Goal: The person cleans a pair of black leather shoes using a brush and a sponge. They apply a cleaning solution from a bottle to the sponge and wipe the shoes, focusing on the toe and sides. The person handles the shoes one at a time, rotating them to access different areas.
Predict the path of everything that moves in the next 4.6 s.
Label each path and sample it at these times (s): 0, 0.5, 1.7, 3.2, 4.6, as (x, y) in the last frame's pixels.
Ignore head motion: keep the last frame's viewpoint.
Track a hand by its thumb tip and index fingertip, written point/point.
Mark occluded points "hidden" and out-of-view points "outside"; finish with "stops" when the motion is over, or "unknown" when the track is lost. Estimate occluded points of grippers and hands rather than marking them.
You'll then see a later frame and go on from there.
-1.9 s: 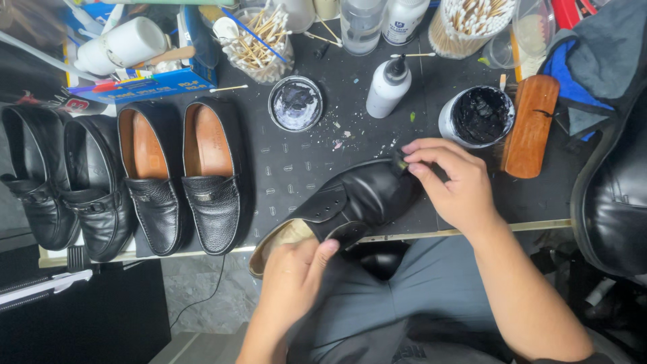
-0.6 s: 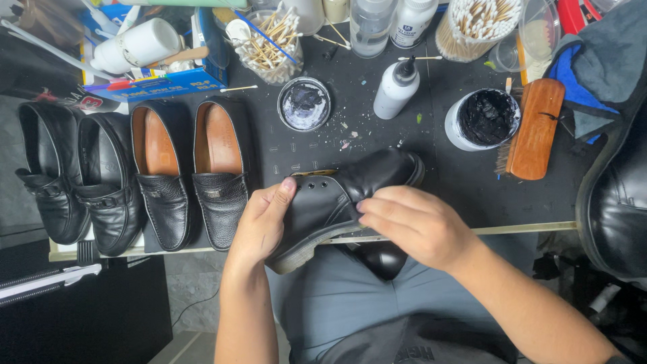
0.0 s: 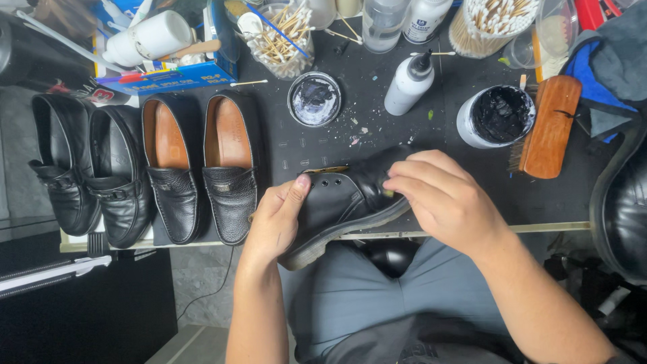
black lace-up leather shoe: (346, 202) (347, 202) (349, 201) (358, 230) (375, 188)
small black-stained green sponge: (388, 189) (391, 188) (408, 186) (357, 188) (384, 186)
left hand: (301, 179)/(315, 204) (304, 180)/(317, 203) (299, 178)/(311, 204) (376, 264)/(360, 260) (321, 196)/(343, 201)
right hand: (401, 194)/(387, 184) (404, 189)/(394, 184) (425, 189)/(416, 186) (367, 188)/(362, 182) (387, 195)/(393, 187)

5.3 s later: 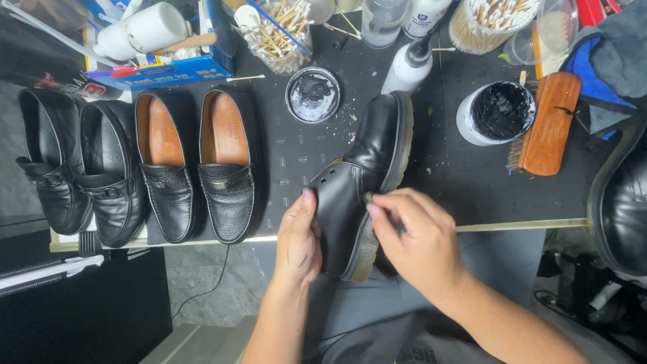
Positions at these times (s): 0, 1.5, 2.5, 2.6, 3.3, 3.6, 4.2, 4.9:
small black-stained green sponge: (369, 199) (500, 108) (340, 230) (357, 183) (352, 174) (344, 176) (342, 223) (341, 196)
left hand: (307, 192)/(330, 189) (279, 209)/(336, 188) (283, 226)/(351, 202) (286, 227)/(355, 205) (327, 258)/(362, 211) (325, 258)/(361, 214) (301, 272)/(362, 214) (279, 270)/(351, 200)
right hand: (375, 204)/(379, 197) (510, 113)/(511, 105) (351, 226)/(347, 217) (362, 193)/(360, 184) (359, 185)/(357, 176) (354, 187)/(349, 179) (353, 222)/(344, 216) (348, 199)/(346, 194)

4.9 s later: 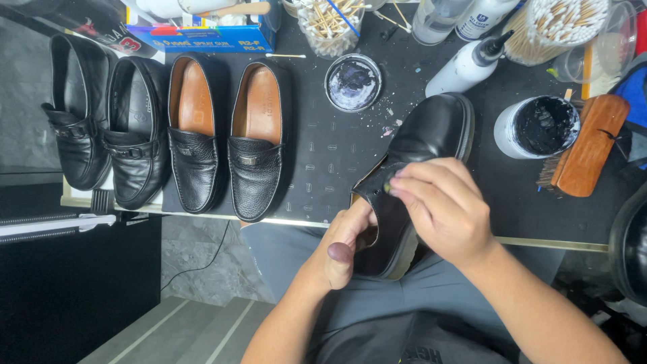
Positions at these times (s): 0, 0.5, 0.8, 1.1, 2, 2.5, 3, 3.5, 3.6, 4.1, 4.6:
black lace-up leather shoe: (410, 174) (409, 183) (403, 182) (405, 181) (399, 181) (368, 174) (365, 171) (372, 167) (378, 170) (385, 180) (400, 204)
small black-stained green sponge: (389, 187) (418, 170) (406, 185) (388, 177) (371, 238) (569, 129) (541, 117) (490, 153) (433, 167) (369, 220) (394, 239)
left hand: (328, 252)/(392, 194) (317, 244)/(389, 190) (318, 244)/(384, 200) (318, 244)/(385, 192) (295, 226)/(370, 177) (372, 248)/(329, 190) (378, 258)/(313, 223) (375, 254)/(292, 212) (380, 257)/(296, 217) (388, 266)/(300, 230) (401, 277)/(319, 260)
right hand: (395, 192)/(397, 187) (419, 181)/(425, 175) (410, 186)/(414, 180) (403, 181)/(404, 173) (388, 241)/(386, 238) (572, 146)/(584, 139) (559, 139)/(564, 132) (496, 167)/(513, 160) (442, 180)/(456, 172) (377, 220)/(381, 216) (395, 247)/(402, 249)

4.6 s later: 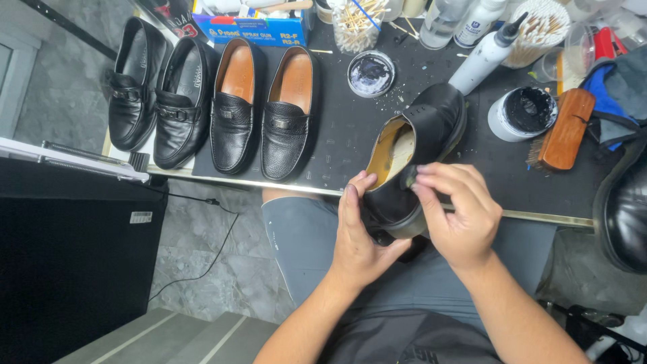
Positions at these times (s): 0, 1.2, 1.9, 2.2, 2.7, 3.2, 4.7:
black lace-up leather shoe: (414, 154) (416, 176) (412, 180) (412, 182) (388, 175) (366, 173) (383, 172)
small black-stained green sponge: (409, 178) (403, 218) (397, 223) (386, 239) (378, 210) (367, 188) (354, 227)
left hand: (409, 235)/(350, 186) (408, 248)/(325, 198) (411, 255)/(329, 204) (409, 255)/(327, 202) (377, 254)/(286, 206) (354, 248)/(265, 198) (364, 255)/(279, 203)
right hand: (410, 188)/(417, 183) (418, 233)/(414, 222) (412, 225)/(404, 216) (413, 253)/(399, 236) (401, 219)/(389, 210) (382, 198)/(371, 193) (352, 227)/(355, 219)

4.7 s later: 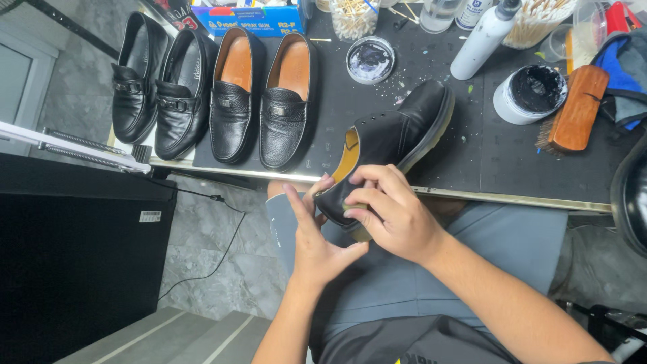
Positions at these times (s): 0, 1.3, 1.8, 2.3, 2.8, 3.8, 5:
black lace-up leather shoe: (384, 154) (390, 162) (383, 159) (382, 160) (387, 160) (402, 158) (388, 159)
small black-stained green sponge: (355, 206) (549, 93) (420, 142) (382, 161) (376, 174) (356, 210) (372, 191)
left hand: (367, 239)/(282, 184) (369, 243)/(284, 185) (367, 241)/(281, 188) (370, 243)/(286, 188) (368, 246)/(289, 191) (379, 240)/(298, 181) (367, 240)/(276, 177)
right hand: (354, 208)/(356, 198) (554, 96)/(558, 88) (434, 149)/(439, 140) (389, 167)/(392, 158) (380, 175)/(384, 168) (380, 213)/(370, 201) (384, 207)/(376, 194)

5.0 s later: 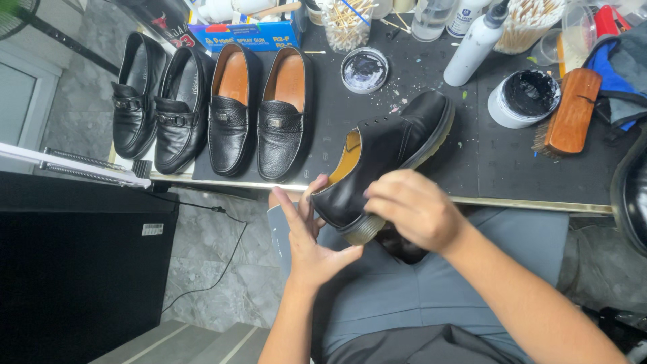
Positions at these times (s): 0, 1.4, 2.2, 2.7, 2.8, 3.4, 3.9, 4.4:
black lace-up leather shoe: (382, 164) (391, 163) (391, 173) (374, 162) (370, 163) (378, 156) (388, 152) (374, 158)
small black-stained green sponge: (367, 197) (396, 168) (411, 134) (368, 188) (393, 148) (359, 189) (349, 198) (384, 171)
left hand: (365, 245)/(272, 187) (369, 243)/(320, 215) (365, 245)/(325, 218) (356, 247)/(278, 201) (355, 247)/(276, 201) (366, 236)/(275, 183) (376, 236)/(290, 179) (357, 237)/(270, 177)
right hand: (380, 212)/(371, 200) (404, 176)/(408, 164) (414, 141)/(412, 131) (385, 190)/(380, 183) (397, 159)/(396, 152) (378, 200)/(370, 190) (367, 217)/(356, 201) (398, 186)/(389, 176)

